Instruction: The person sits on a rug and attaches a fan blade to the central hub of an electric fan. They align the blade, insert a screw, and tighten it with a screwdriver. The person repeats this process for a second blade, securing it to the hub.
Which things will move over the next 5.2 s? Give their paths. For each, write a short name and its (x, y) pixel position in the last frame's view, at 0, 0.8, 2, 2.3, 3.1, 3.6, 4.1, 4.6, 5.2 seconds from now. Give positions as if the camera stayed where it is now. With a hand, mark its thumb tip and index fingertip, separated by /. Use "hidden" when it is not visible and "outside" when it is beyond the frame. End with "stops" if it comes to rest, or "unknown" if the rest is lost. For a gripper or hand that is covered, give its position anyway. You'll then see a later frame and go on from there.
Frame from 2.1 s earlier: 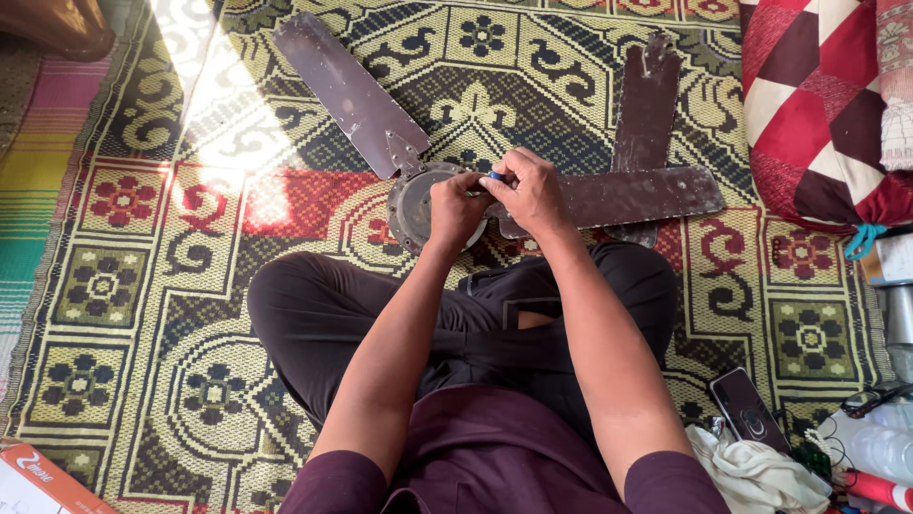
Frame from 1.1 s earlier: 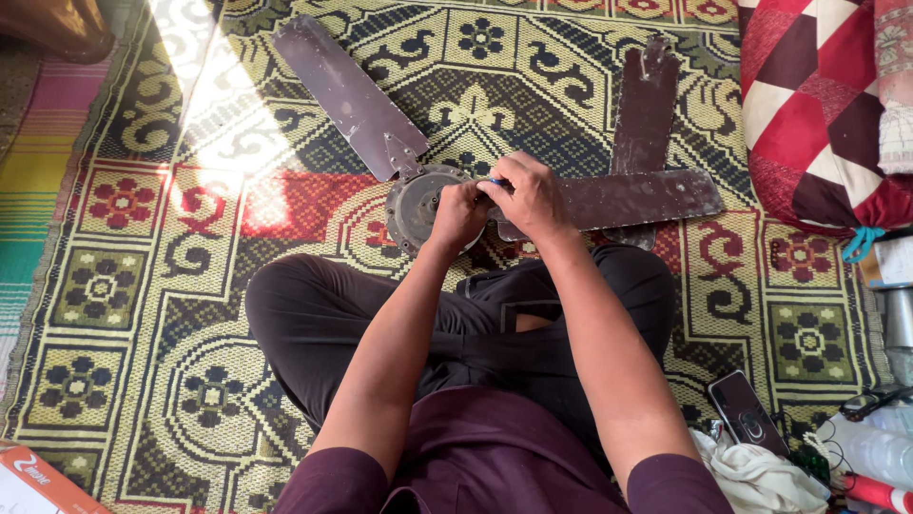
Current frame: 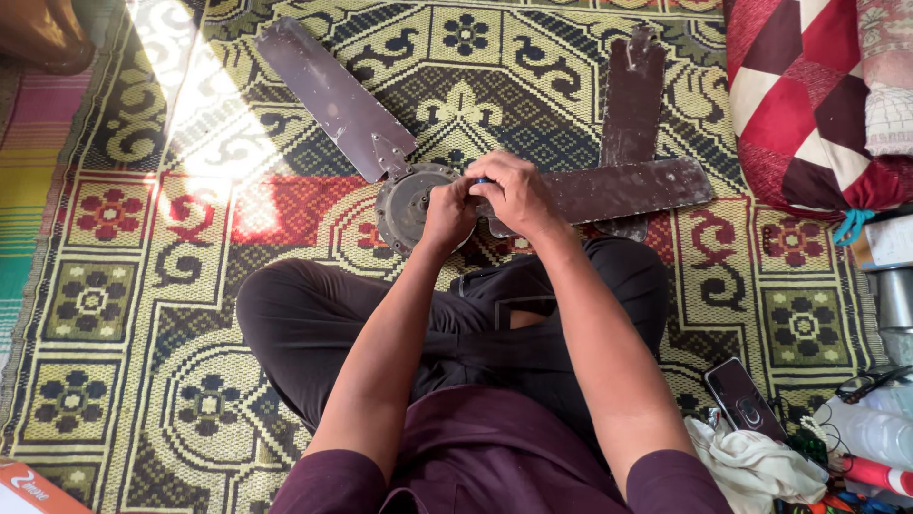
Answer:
right hand: (474, 186)/(475, 173) (476, 193)/(480, 171) (485, 190)/(476, 165) (487, 187)/(474, 178) (508, 234)/(514, 228) (519, 225)/(523, 220) (516, 224)/(534, 212) stops

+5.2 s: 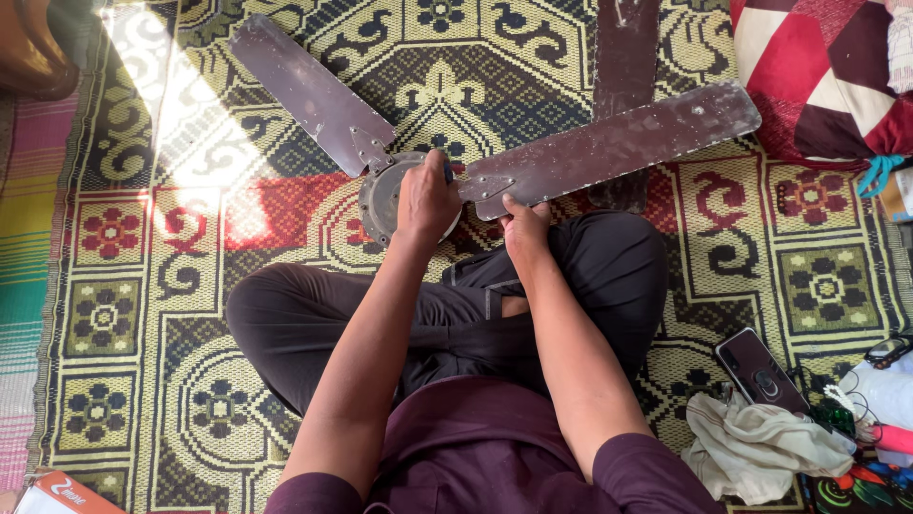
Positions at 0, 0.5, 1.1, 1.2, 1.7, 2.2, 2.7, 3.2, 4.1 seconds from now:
blue-handled screwdriver: (447, 170) (455, 172) (437, 164) (438, 164) hidden hidden hidden hidden (419, 158)
left hand: (452, 182)/(443, 170) (463, 180)/(446, 172) (442, 175)/(434, 163) (446, 175)/(434, 164) (464, 147)/(445, 165) (454, 168)/(440, 183) (433, 181)/(430, 190) (437, 186)/(430, 184) (426, 147)/(407, 156)

